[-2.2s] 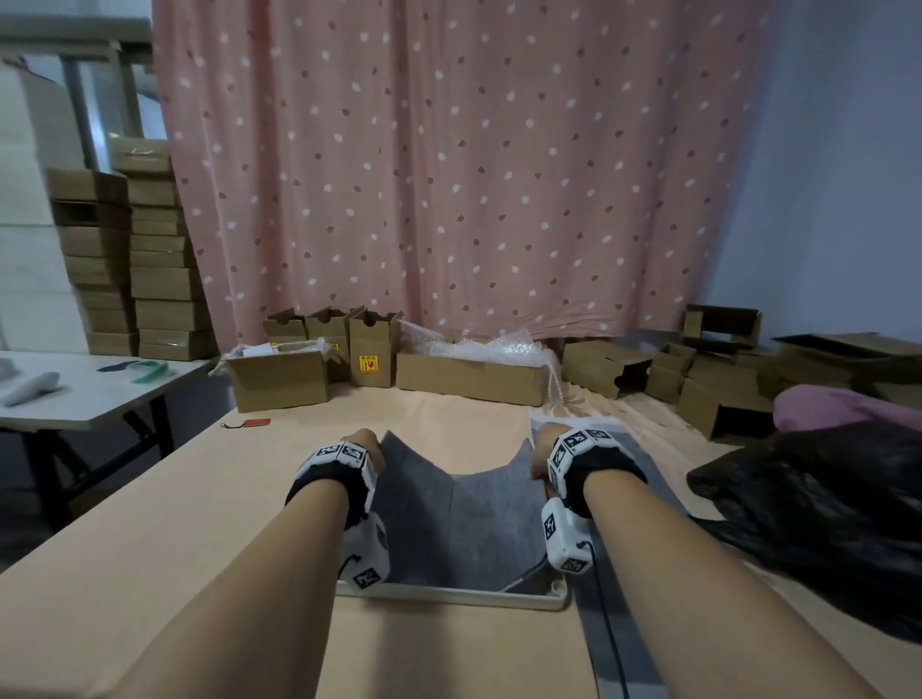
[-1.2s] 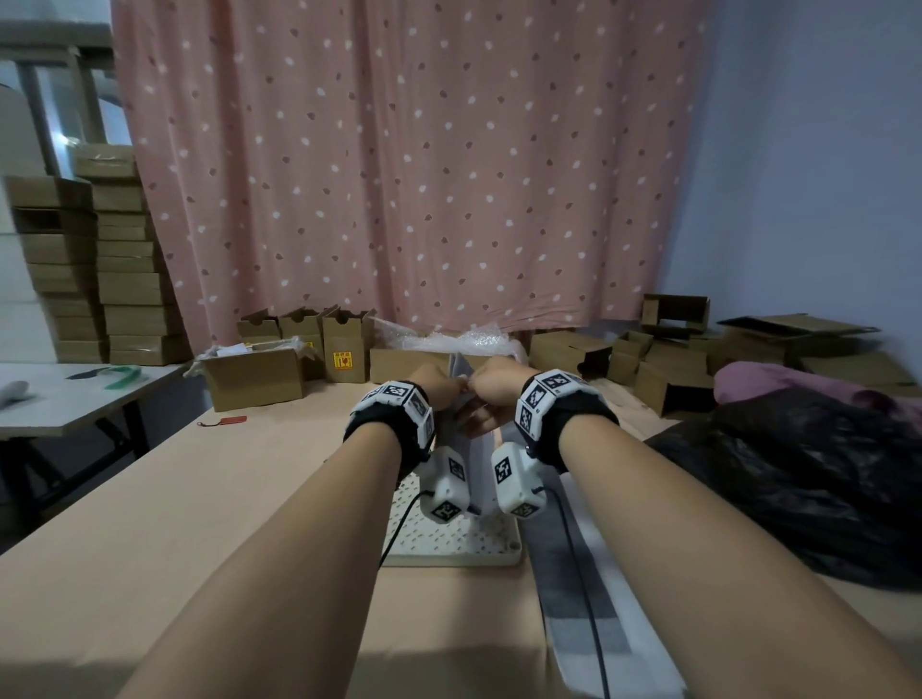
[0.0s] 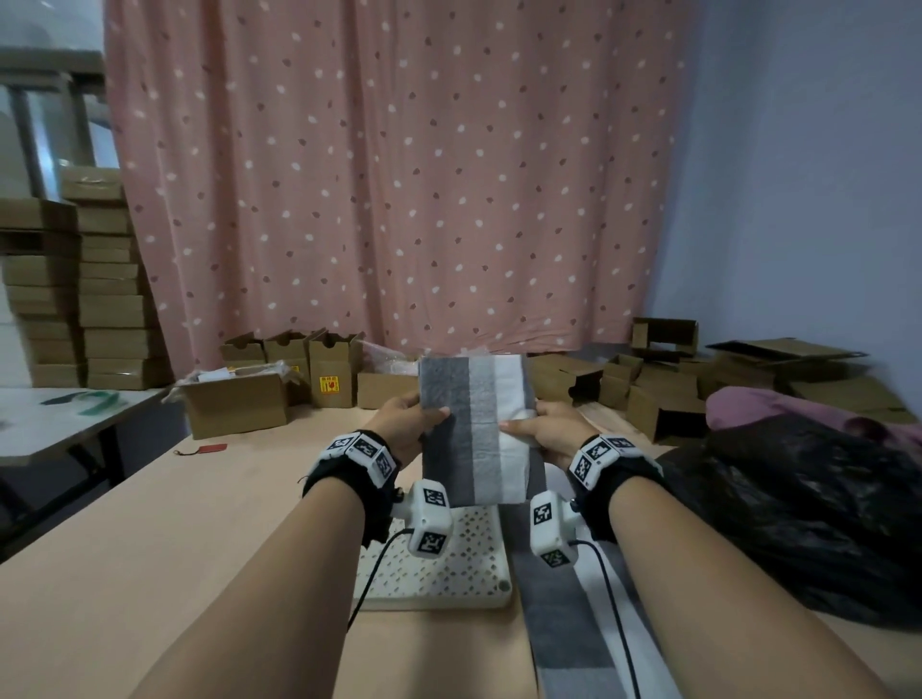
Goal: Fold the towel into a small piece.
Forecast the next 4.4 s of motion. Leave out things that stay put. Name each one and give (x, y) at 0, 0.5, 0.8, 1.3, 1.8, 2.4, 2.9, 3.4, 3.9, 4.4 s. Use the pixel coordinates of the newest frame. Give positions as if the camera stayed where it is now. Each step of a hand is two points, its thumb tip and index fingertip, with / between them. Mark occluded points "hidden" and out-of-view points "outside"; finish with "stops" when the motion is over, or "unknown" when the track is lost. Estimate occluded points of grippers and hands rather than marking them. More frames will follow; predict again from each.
grey and white striped towel: (477, 428) (478, 430) (476, 430) (472, 444) (469, 436) (470, 484) (467, 460) (476, 466) (478, 441) (487, 447)
left hand: (444, 418)/(447, 405) (448, 431)/(450, 431) (440, 430)/(443, 427) (428, 447)/(441, 438) (422, 444)/(435, 426) (409, 463)/(430, 466) (426, 449)/(438, 436) (439, 466)/(452, 441) (472, 435)/(469, 428) (465, 455)/(470, 448)
right hand: (497, 434)/(502, 425) (500, 430)/(503, 424) (505, 430)/(503, 423) (509, 443)/(502, 434) (508, 440)/(496, 425) (532, 460)/(510, 458) (508, 398)/(490, 439) (497, 450)/(494, 438) (492, 444)/(494, 434) (501, 452)/(497, 432)

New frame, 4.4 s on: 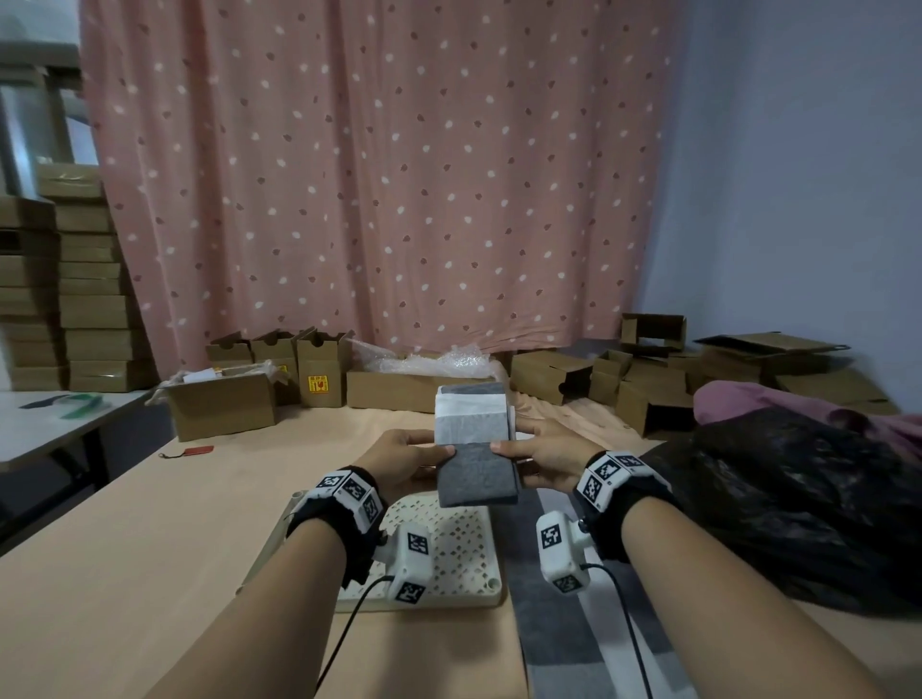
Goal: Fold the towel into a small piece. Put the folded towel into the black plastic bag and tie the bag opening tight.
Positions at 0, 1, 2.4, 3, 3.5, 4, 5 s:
grey and white striped towel: (475, 444) (474, 454) (475, 455) (467, 441) (474, 430) (530, 435) (617, 443)
left hand: (453, 453)/(458, 445) (443, 450)/(457, 436) (460, 464)/(462, 444) (462, 461)/(459, 441) (473, 436)/(459, 412) (531, 455)/(525, 443) (623, 446)/(597, 451)
right hand: (489, 449)/(486, 429) (505, 445)/(500, 435) (478, 456)/(482, 445) (479, 442)/(478, 433) (474, 437)/(484, 427) (536, 449)/(541, 436) (653, 529)/(670, 516)

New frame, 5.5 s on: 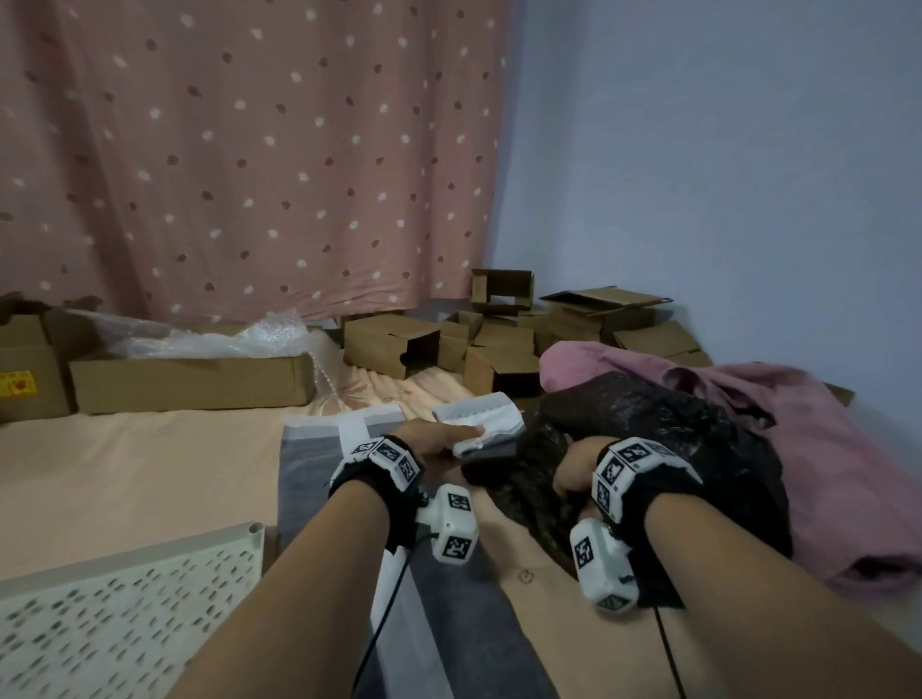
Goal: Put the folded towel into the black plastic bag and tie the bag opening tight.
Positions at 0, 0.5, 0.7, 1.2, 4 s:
grey and white striped towel: (483, 425) (501, 433) (504, 432) (440, 422) (270, 633)
black plastic bag: (658, 469) (658, 465) (654, 450) (609, 442) (310, 534)
left hand: (483, 435)/(471, 437) (507, 444)/(485, 444) (509, 450)/(494, 449) (434, 431)/(413, 438) (248, 660)/(272, 615)

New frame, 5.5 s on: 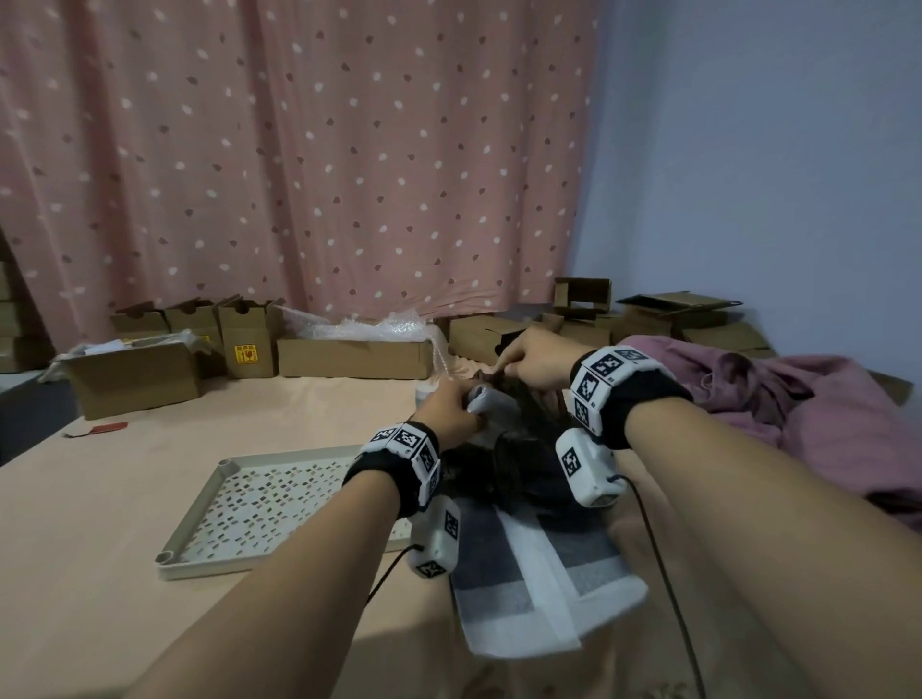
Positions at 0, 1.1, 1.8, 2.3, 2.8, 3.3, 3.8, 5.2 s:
grey and white striped towel: (493, 405) (491, 426) hidden hidden hidden hidden hidden hidden
black plastic bag: (521, 458) (510, 453) (527, 445) (498, 444) (495, 436) (498, 446) (492, 454) (451, 421)
left hand: (478, 422)/(493, 402) (496, 436)/(486, 446) (511, 454)/(502, 436) (438, 423)/(401, 413) (403, 379)/(408, 393) (419, 414)/(439, 405) (426, 417)/(421, 415) (348, 272)/(371, 283)
right hand: (510, 365)/(492, 375) (490, 371)/(490, 384) (531, 352)/(525, 364) (527, 350)/(542, 365) (530, 337)/(537, 353) (498, 336)/(511, 315) (464, 341)/(499, 327) (431, 277)/(435, 288)

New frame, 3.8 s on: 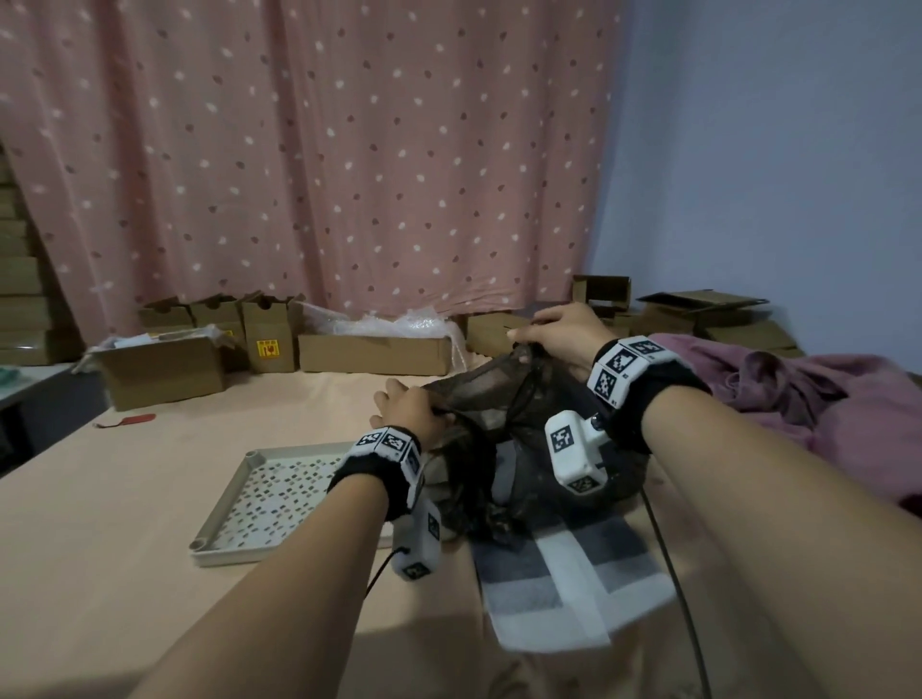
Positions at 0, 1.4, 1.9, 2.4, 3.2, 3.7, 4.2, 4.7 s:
black plastic bag: (519, 450) (478, 416) (504, 435) (492, 439) (478, 438) (487, 437) stops
left hand: (451, 412)/(445, 410) (377, 267)/(400, 277) (485, 316)/(497, 338) (452, 344)/(454, 366) (465, 349)/(461, 352) (443, 342)/(460, 347) (477, 347)/(468, 355) (481, 337)/(459, 359)
right hand: (493, 335)/(526, 323) (458, 271)/(462, 283) (486, 329)/(481, 336) (477, 319)/(464, 333) (480, 313)/(493, 332) (461, 317)/(467, 332) (471, 320)/(478, 316) (487, 363)/(485, 380)

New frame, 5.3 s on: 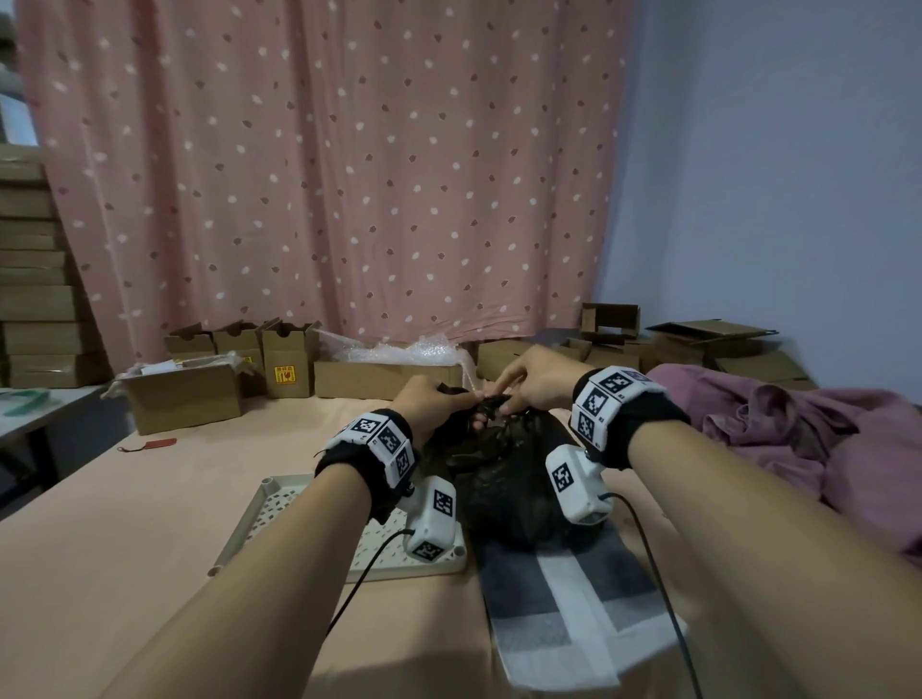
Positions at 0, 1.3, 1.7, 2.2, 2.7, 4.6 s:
black plastic bag: (504, 476) (508, 470) (516, 481) (508, 480) (508, 456) (525, 507)
left hand: (486, 397)/(473, 414) (421, 397)/(421, 409) (467, 408)/(471, 426) (484, 417)/(462, 393) (537, 411)/(518, 386) (528, 521)/(510, 502)
right hand: (501, 411)/(491, 396) (566, 413)/(557, 412) (485, 433)/(494, 406) (528, 447)/(525, 443) (491, 371)/(479, 385) (534, 540)/(528, 542)

